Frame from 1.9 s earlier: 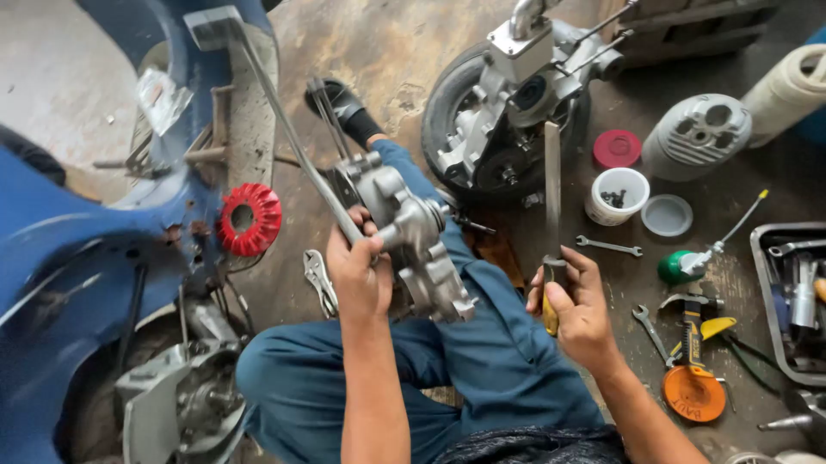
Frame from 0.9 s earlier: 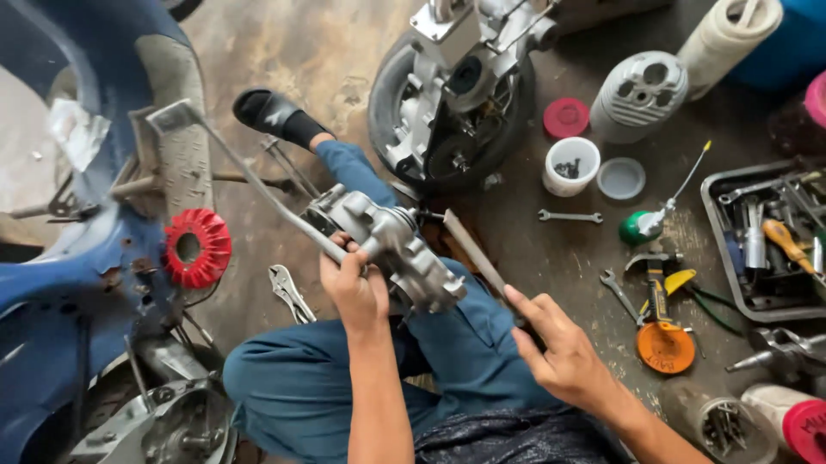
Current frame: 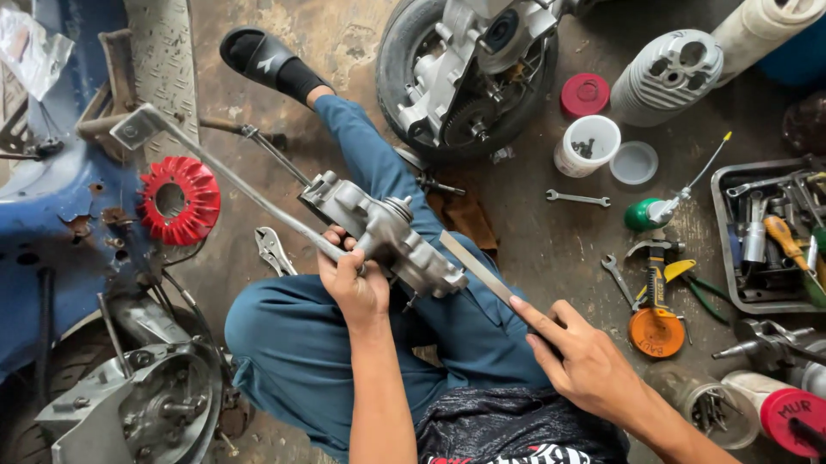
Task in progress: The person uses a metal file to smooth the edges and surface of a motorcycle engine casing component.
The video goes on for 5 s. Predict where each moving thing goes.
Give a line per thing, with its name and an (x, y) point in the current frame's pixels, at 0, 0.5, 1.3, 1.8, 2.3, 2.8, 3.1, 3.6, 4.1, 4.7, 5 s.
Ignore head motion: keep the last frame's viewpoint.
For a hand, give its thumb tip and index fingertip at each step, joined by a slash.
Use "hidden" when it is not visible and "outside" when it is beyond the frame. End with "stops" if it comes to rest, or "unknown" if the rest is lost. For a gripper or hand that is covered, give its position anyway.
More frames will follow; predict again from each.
flat metal file with yellow and black handle: (498, 289) (495, 288) (508, 244) (473, 286) (472, 290) (465, 277) (464, 279) (461, 270) (460, 270) (485, 251) (476, 248)
left hand: (356, 257)/(333, 239) (359, 255)/(337, 238) (353, 252)/(328, 243) (340, 250)/(325, 236) (345, 254)/(327, 239) (349, 255)/(331, 239) (349, 255)/(330, 239) (351, 254)/(333, 239) (358, 252)/(333, 243) (348, 247)/(325, 238) (351, 244)/(328, 238)
right hand: (533, 344)/(516, 302) (529, 336)/(512, 296) (520, 299)/(527, 254) (504, 342)/(477, 291) (509, 343)/(481, 298) (498, 327)/(472, 283) (499, 331)/(471, 286) (491, 319)/(468, 276) (488, 324)/(467, 283) (491, 291)/(486, 238) (445, 288)/(463, 235)

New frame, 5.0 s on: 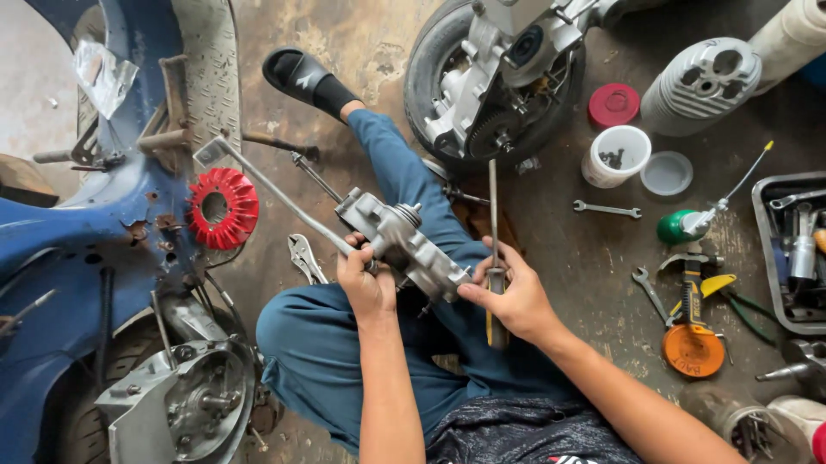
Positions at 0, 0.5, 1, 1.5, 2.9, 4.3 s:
silver engine casing with kick-start lever: (399, 240) (398, 242) (406, 249) (419, 251) (391, 224) (394, 226)
flat metal file with yellow and black handle: (494, 255) (491, 246) (488, 249) (519, 276) (482, 279) (503, 266)
left hand: (373, 248)/(353, 241) (360, 245)/(351, 243) (372, 249)/(363, 248) (398, 258)/(387, 255) (362, 232)/(360, 229) (363, 233)/(362, 227)
right hand: (463, 293)/(482, 242) (462, 286)/(479, 233) (457, 293)/(477, 236) (513, 316)/(507, 271) (497, 325)/(484, 281) (511, 310)/(506, 265)

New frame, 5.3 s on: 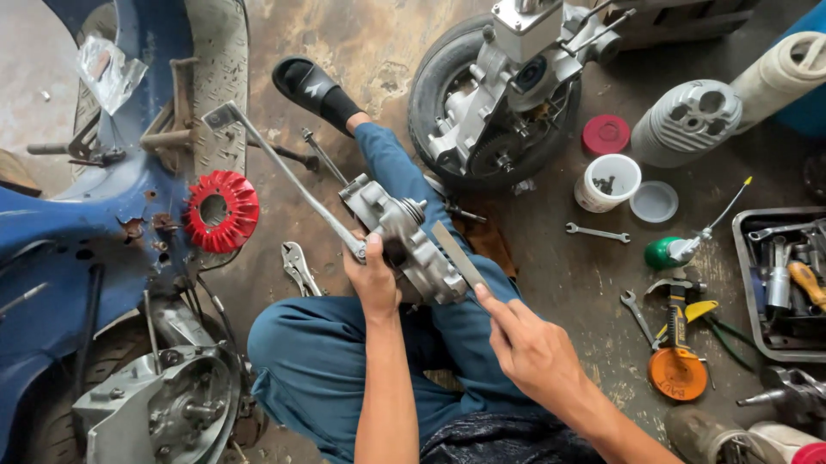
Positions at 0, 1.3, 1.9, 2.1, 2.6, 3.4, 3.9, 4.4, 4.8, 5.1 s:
silver engine casing with kick-start lever: (400, 236) (402, 231) (396, 230) (400, 233) (403, 238) (405, 237) (416, 240) (415, 237) stops
flat metal file with yellow and black handle: (475, 282) (472, 265) (472, 268) (462, 265) (466, 268) (468, 266) (485, 283) stops
left hand: (372, 241)/(369, 236) (374, 234)/(372, 231) (364, 235)/(367, 231) (368, 235)/(370, 234) (368, 238)/(369, 237) (373, 237)/(371, 236) (389, 239)/(385, 239) (387, 237)/(383, 235) stops
right hand: (494, 325)/(479, 286) (490, 308)/(476, 273) (492, 312)/(476, 272) (482, 307)/(465, 270) (485, 313)/(470, 274) (486, 311)/(470, 272) (499, 330)/(489, 292) stops

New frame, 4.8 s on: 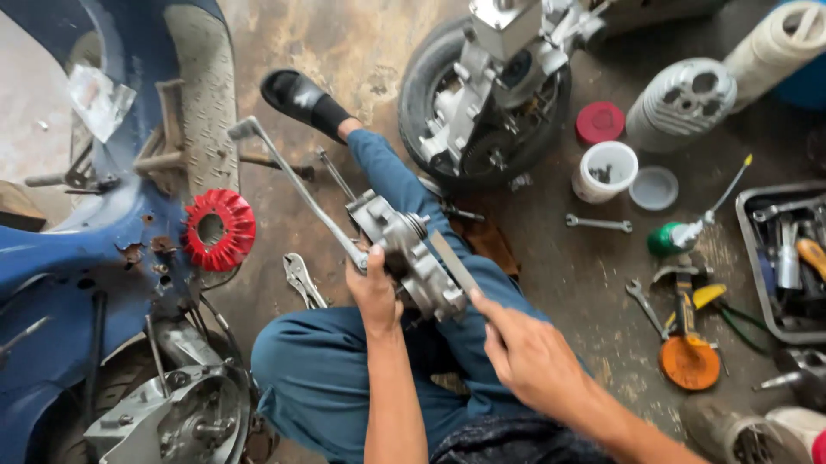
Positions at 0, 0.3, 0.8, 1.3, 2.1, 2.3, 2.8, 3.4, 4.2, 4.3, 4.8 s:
silver engine casing with kick-start lever: (403, 250) (401, 245) (396, 252) (398, 264) stops
flat metal file with yellow and black handle: (471, 289) (471, 288) (459, 285) (453, 289) (451, 281) (454, 285) (456, 286) (454, 283) (484, 266) (486, 268) (474, 284)
left hand: (375, 250)/(372, 247) (374, 246)/(373, 244) (360, 253)/(361, 253) (359, 257)/(373, 252) (359, 249)/(372, 251) (362, 251)/(375, 251) (365, 252)/(377, 256) (368, 252)/(378, 250) (370, 251)/(372, 262) (372, 252)/(372, 264) (368, 266)/(364, 268)
right hand: (488, 331)/(476, 292) (488, 331)/(477, 295) (481, 331)/(465, 295) (475, 333)/(458, 298) (467, 319)/(452, 286) (472, 326)/(459, 297) (475, 331)/(463, 298) (473, 321)/(459, 286) (489, 295)/(476, 262) (486, 293)/(470, 276) (472, 307)/(456, 304)

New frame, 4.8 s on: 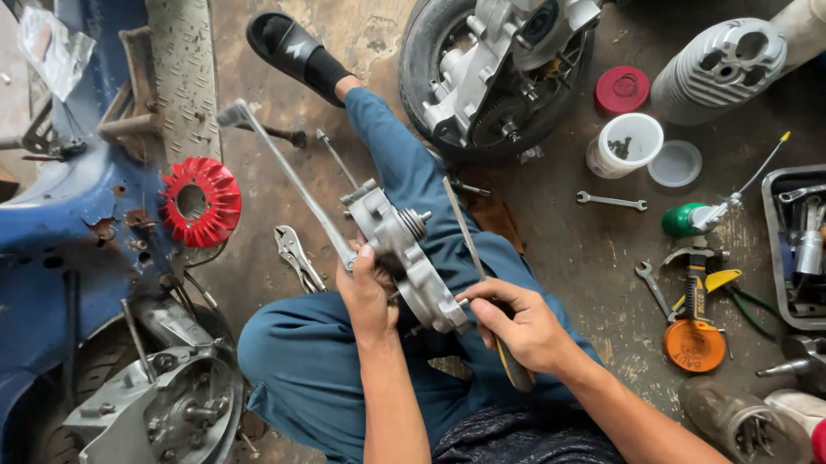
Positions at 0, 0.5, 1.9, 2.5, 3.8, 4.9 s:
flat metal file with yellow and black handle: (483, 277) (490, 283) (493, 294) (494, 296) (496, 298) (506, 307)
left hand: (366, 251)/(361, 252) (362, 262)/(357, 257) (374, 254)/(369, 248) (374, 252)/(369, 248) (375, 254)/(370, 247) (383, 253)/(376, 246)
right hand: (479, 302)/(462, 298) (491, 324)/(471, 320) (512, 339)/(495, 301) (512, 340)/(497, 305) (515, 345)/(498, 306) (532, 361)/(514, 320)

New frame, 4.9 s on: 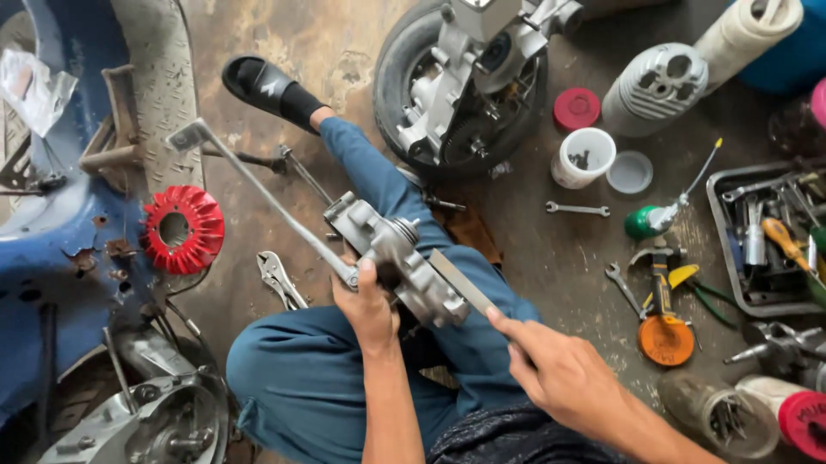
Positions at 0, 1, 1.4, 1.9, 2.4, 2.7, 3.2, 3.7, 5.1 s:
silver engine casing with kick-start lever: (394, 256) (401, 260) (399, 260) (394, 258) (391, 257) (392, 262) (385, 259) (384, 262) (377, 266)
flat metal file with yellow and black handle: (485, 307) (481, 302) (478, 298) (477, 302) (482, 303) (472, 299) (463, 297) (463, 300) (466, 244)
left hand: (365, 267)/(358, 262) (376, 268)/(360, 245) (374, 270)/(363, 263) (364, 267)/(357, 263) (360, 266)/(355, 261) (358, 269)/(355, 263) (346, 263)/(347, 261) stops
right hand: (514, 356)/(494, 318) (509, 347)/(488, 308) (499, 341)/(481, 301) (505, 347)/(487, 308) (509, 351)/(491, 312) (497, 343)/(478, 307) (487, 332)/(467, 302) (486, 334)/(466, 305) (480, 284)/(464, 243)

